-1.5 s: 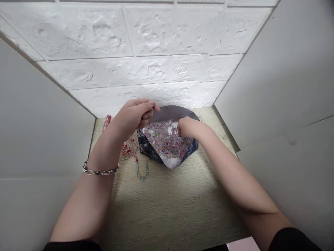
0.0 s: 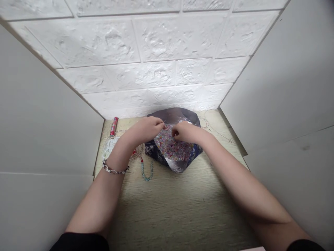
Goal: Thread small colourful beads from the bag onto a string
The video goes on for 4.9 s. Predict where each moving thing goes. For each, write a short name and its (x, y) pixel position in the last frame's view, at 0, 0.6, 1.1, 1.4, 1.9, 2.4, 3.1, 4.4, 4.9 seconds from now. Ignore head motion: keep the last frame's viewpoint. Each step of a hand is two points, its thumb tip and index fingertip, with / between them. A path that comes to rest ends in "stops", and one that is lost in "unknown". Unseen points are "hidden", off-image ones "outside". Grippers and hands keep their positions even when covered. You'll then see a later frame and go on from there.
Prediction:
left hand: (164, 126)/(164, 132) (165, 126)/(162, 134) (166, 128)/(168, 135) (169, 132)/(168, 141) (171, 134)/(170, 143) (170, 134)/(172, 143) (171, 135)/(171, 144) (171, 130)/(173, 134) (170, 127)/(167, 133)
right hand: (179, 138)/(176, 140) (176, 141)/(178, 141) (174, 129)/(172, 130) (172, 130)/(172, 129) (171, 131)/(171, 130) (172, 132)/(171, 131) (171, 133)/(170, 132) (177, 125)/(175, 128) (173, 127)/(170, 124)

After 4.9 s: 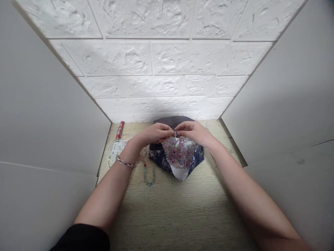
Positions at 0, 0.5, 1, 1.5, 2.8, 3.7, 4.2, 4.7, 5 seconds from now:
left hand: (175, 134)/(172, 138) (175, 133)/(173, 138) (177, 133)/(173, 138) (178, 133)/(175, 137) (177, 132)/(174, 136) (177, 130)/(174, 136) (178, 129)/(178, 138) (181, 151)/(174, 158) (174, 155)/(168, 161)
right hand: (177, 134)/(175, 131) (178, 135)/(175, 131) (178, 134)/(176, 131) (177, 135)/(177, 131) (177, 134)/(177, 130) (175, 133)/(180, 134) (175, 128)/(183, 137) (196, 144)/(192, 146) (189, 150)/(193, 152)

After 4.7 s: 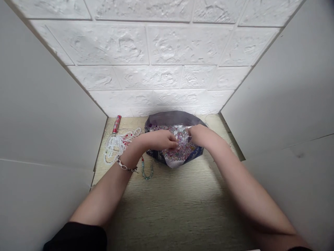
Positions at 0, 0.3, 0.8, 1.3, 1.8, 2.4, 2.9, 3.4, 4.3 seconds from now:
left hand: (179, 146)/(172, 153) (172, 149)/(166, 155) (173, 142)/(165, 149) (159, 130)/(153, 137) (159, 131)/(154, 138) (159, 131)/(153, 138) (158, 132)/(154, 139) (158, 133)/(154, 140) (167, 123)/(163, 131)
right hand: (195, 139)/(191, 140) (187, 145)/(191, 147) (175, 142)/(164, 138) (169, 136)/(161, 138) (176, 131)/(167, 125) (188, 142)/(181, 145) (187, 141)/(182, 144) (185, 142)/(181, 143) (183, 144)/(182, 145)

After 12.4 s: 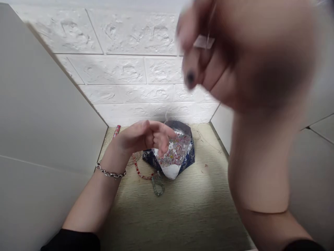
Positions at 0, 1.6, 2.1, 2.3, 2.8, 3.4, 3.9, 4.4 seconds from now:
left hand: (150, 122)/(167, 145) (163, 116)/(165, 122) (158, 114)/(160, 119) (158, 114)/(159, 119) (168, 147)/(162, 154) (156, 145)/(149, 149) (154, 144)/(149, 151) (153, 144)/(151, 150)

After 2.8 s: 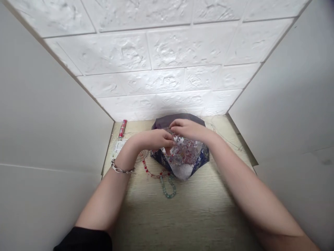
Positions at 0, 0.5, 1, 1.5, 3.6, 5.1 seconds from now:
dark blue foil bag of colourful beads: (180, 146) (181, 143) (180, 144) (181, 144) (181, 139) (180, 144)
left hand: (178, 145)/(171, 152) (164, 142)/(157, 146) (162, 141)/(157, 148) (160, 141)/(158, 147) (163, 139)/(160, 144) (169, 119)/(173, 124)
right hand: (174, 129)/(171, 128) (181, 160)/(180, 139) (163, 136)/(167, 131) (164, 150)/(155, 149) (189, 150)/(186, 156) (198, 145)/(192, 143)

